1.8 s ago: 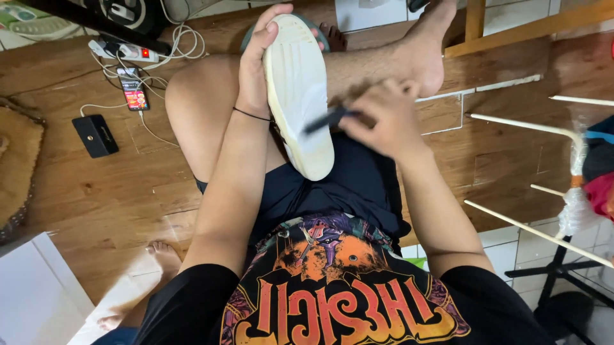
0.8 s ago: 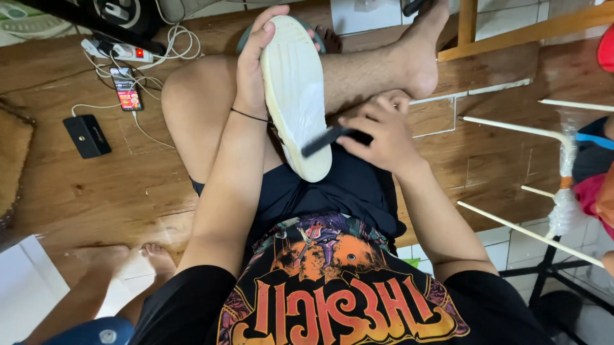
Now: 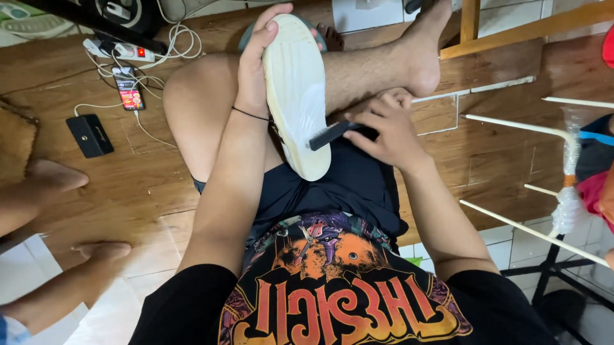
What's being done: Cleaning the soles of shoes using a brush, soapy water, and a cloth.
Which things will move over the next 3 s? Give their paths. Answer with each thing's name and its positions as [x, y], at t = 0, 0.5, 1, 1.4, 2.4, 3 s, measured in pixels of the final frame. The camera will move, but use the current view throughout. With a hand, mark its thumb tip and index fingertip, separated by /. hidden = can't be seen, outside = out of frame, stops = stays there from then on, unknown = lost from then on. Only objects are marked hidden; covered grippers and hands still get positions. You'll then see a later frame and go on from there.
black-handled scrub brush: [345, 127] [349, 126] [339, 134] [350, 117] [333, 103] [336, 111]
right hand: [347, 130]/[352, 119] [351, 129]/[355, 116] [342, 136]/[345, 121] [345, 127]/[349, 113] [330, 116]/[337, 103] [338, 109]/[346, 100]

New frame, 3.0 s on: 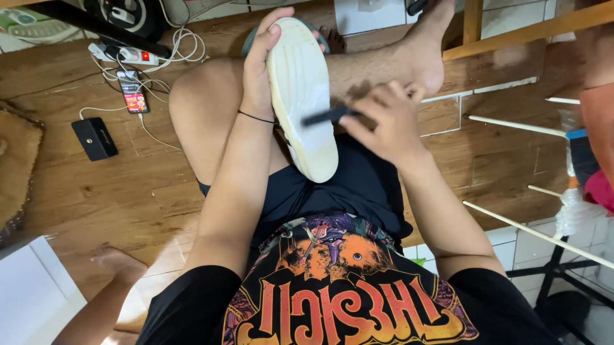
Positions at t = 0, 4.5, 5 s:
white sneaker with cream sole: [301, 99] [284, 106] [284, 114]
black-handled scrub brush: [341, 113] outside hidden
left hand: [277, 28]/[292, 13] [222, 51]/[261, 29] [207, 77]/[243, 35]

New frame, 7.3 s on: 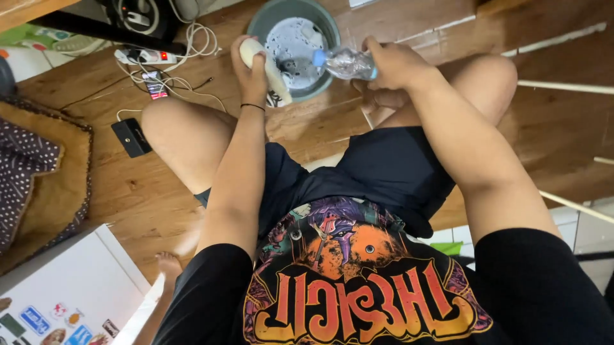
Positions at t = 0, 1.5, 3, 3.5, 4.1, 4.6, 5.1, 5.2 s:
white sneaker with cream sole: [267, 73] [272, 63] stops
clear plastic water bottle with blue cap: [353, 64] [332, 67] [333, 61] [333, 59] [330, 67] [331, 72] [335, 76] [335, 77]
left hand: [260, 55]/[251, 38] [262, 45]/[262, 36] stops
right hand: [371, 89]/[366, 49] [352, 85]/[356, 58] [352, 81]/[357, 52] [350, 81]/[358, 53] [346, 89]/[349, 58] [350, 93]/[348, 61] stops

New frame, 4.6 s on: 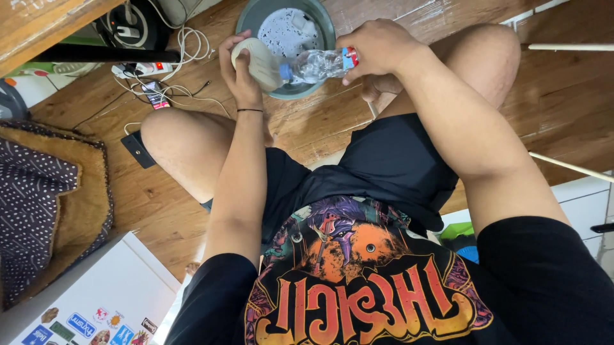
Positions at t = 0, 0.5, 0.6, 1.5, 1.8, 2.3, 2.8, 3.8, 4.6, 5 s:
left hand: [244, 51]/[244, 42] [244, 51]/[243, 40] [243, 51]/[243, 41] [243, 50]/[243, 40] [243, 49]/[242, 40] [228, 51]/[228, 40] [225, 53]/[224, 40] [222, 55]/[220, 43] [224, 54]/[224, 42] [227, 56]/[228, 43]
right hand: [345, 86]/[340, 50] [350, 86]/[343, 51] [350, 86]/[344, 52] [348, 89]/[339, 55] [349, 88]/[340, 55] [353, 84]/[353, 50] [354, 83]/[345, 49] [353, 81]/[349, 48] [356, 81]/[357, 48] [358, 84]/[360, 56]

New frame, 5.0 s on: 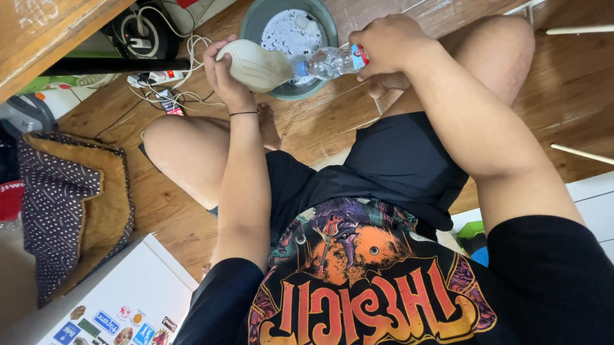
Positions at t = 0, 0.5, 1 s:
white sneaker with cream sole: [255, 66] [257, 69] [248, 55]
clear plastic water bottle with blue cap: [333, 62] [327, 29] hidden
left hand: [227, 57]/[227, 45] [236, 58]/[233, 48] [234, 43]/[230, 29]
right hand: [360, 79]/[362, 50] [339, 70]/[350, 18] unknown

